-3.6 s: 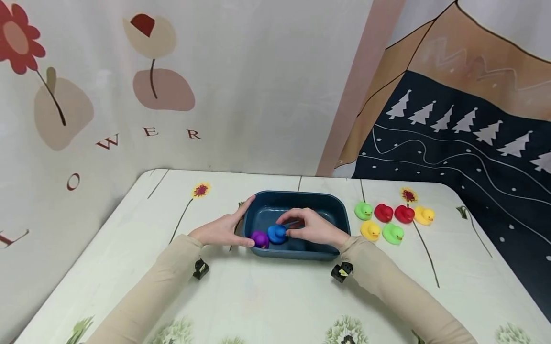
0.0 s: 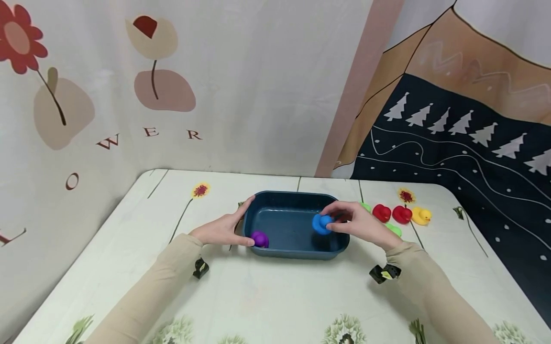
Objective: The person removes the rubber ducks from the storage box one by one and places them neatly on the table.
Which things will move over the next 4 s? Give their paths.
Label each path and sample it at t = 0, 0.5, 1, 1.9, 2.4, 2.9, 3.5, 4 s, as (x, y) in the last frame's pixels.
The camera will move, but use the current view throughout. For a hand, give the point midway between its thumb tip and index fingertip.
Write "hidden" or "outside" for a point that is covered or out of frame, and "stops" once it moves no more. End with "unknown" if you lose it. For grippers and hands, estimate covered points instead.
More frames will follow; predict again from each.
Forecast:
blue rubber duck: (322, 225) (337, 223) (348, 221) (373, 220) (388, 223) (408, 225) (416, 229) (414, 233)
right hand: (317, 221) (332, 220) (345, 218) (368, 216) (385, 218) (405, 221) (412, 223) (410, 229)

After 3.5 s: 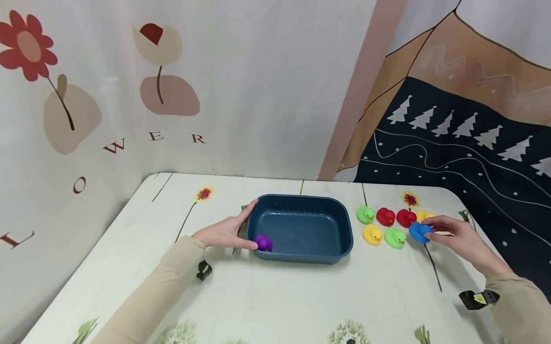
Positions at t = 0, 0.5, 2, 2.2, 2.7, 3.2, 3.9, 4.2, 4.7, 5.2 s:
right hand: (417, 226) (414, 232) (395, 222) (389, 220) (369, 220) (348, 222) (311, 231) (297, 235) (275, 238) (261, 241)

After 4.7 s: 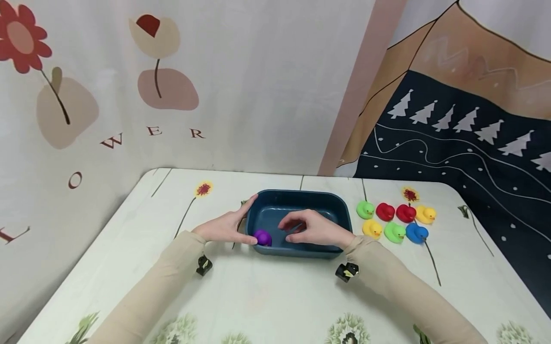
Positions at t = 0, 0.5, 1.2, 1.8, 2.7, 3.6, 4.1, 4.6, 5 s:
purple rubber duck: (263, 238) (263, 238) (262, 238) (263, 238) (274, 229) (296, 218) (317, 214) (336, 214) (351, 214)
right hand: (275, 234) (261, 237) (253, 239) (253, 240) (266, 224) (291, 213) (313, 209) (333, 209) (349, 209)

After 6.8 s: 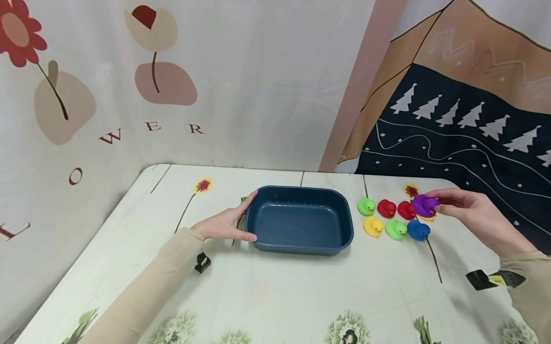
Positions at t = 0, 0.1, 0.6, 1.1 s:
purple rubber duck: (425, 205) (428, 207) (434, 215) (442, 223)
right hand: (425, 200) (427, 203) (433, 212) (438, 219)

